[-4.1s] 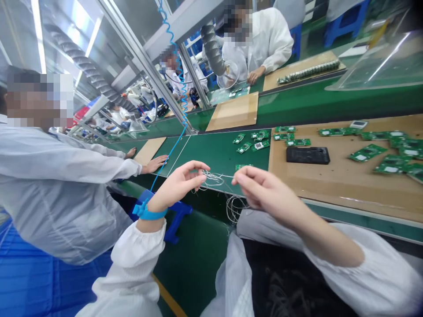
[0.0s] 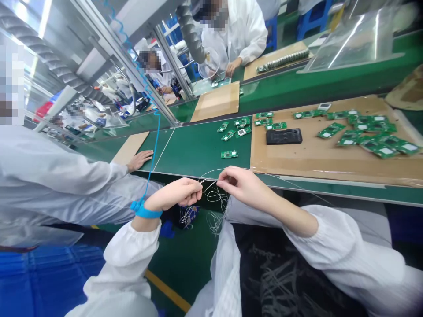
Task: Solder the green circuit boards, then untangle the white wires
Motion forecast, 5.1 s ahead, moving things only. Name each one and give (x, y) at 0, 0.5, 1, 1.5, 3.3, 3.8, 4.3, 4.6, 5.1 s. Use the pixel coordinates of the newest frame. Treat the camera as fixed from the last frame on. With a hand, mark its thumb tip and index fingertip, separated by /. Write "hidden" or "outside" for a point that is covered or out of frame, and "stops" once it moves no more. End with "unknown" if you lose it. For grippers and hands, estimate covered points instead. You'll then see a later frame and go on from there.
tangled white wires: (208, 204) (199, 205) (209, 187) (214, 209) outside outside outside outside (309, 255)
left hand: (207, 184)/(199, 196) (211, 184)/(203, 190) (174, 171)/(170, 178) (189, 186)/(187, 184) unknown
right hand: (219, 184)/(220, 184) (214, 191)/(204, 187) (330, 203)/(339, 227) (303, 222)/(301, 222) outside outside outside/(417, 260) (377, 222)/(368, 227) (304, 198)/(306, 200)

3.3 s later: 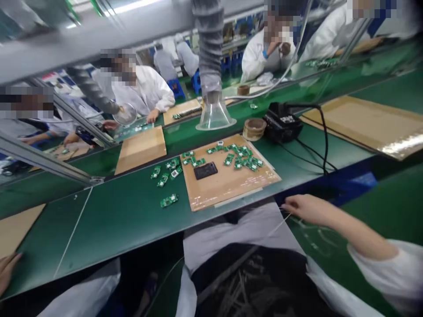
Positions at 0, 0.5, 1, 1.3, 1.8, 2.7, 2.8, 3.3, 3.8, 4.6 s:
tangled white wires: (307, 231) (361, 244) (320, 274) (294, 266) (247, 299) (163, 282) (159, 283) (169, 303) (152, 304) (157, 312)
right hand: (284, 207)/(299, 218) (331, 209)/(354, 233) (285, 238)/(285, 248) (265, 233)/(264, 237) (226, 245)/(230, 239) (188, 258)/(199, 251) (184, 256)/(196, 251) (171, 273)/(182, 269) (162, 278)/(164, 280) (161, 275)/(172, 276)

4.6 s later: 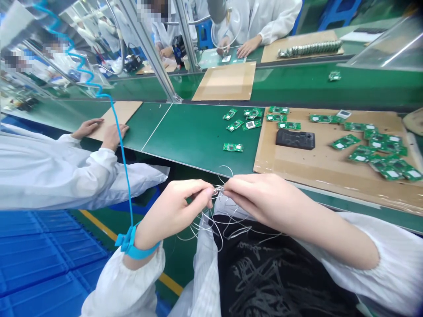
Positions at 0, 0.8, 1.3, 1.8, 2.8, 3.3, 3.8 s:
tangled white wires: (217, 216) (217, 213) (218, 214) (210, 198) (275, 203) (259, 227) (255, 216)
left hand: (213, 192)/(214, 206) (209, 189)/(213, 202) (208, 188)/(216, 190) (201, 172)/(203, 178) (198, 173)/(188, 177) (239, 198)/(234, 198) (151, 176)/(148, 183)
right hand: (228, 195)/(233, 202) (221, 188)/(223, 193) (220, 185)/(224, 191) (222, 187)/(227, 188) (260, 186)/(256, 184) (234, 197)/(239, 200) (263, 204)/(269, 215)

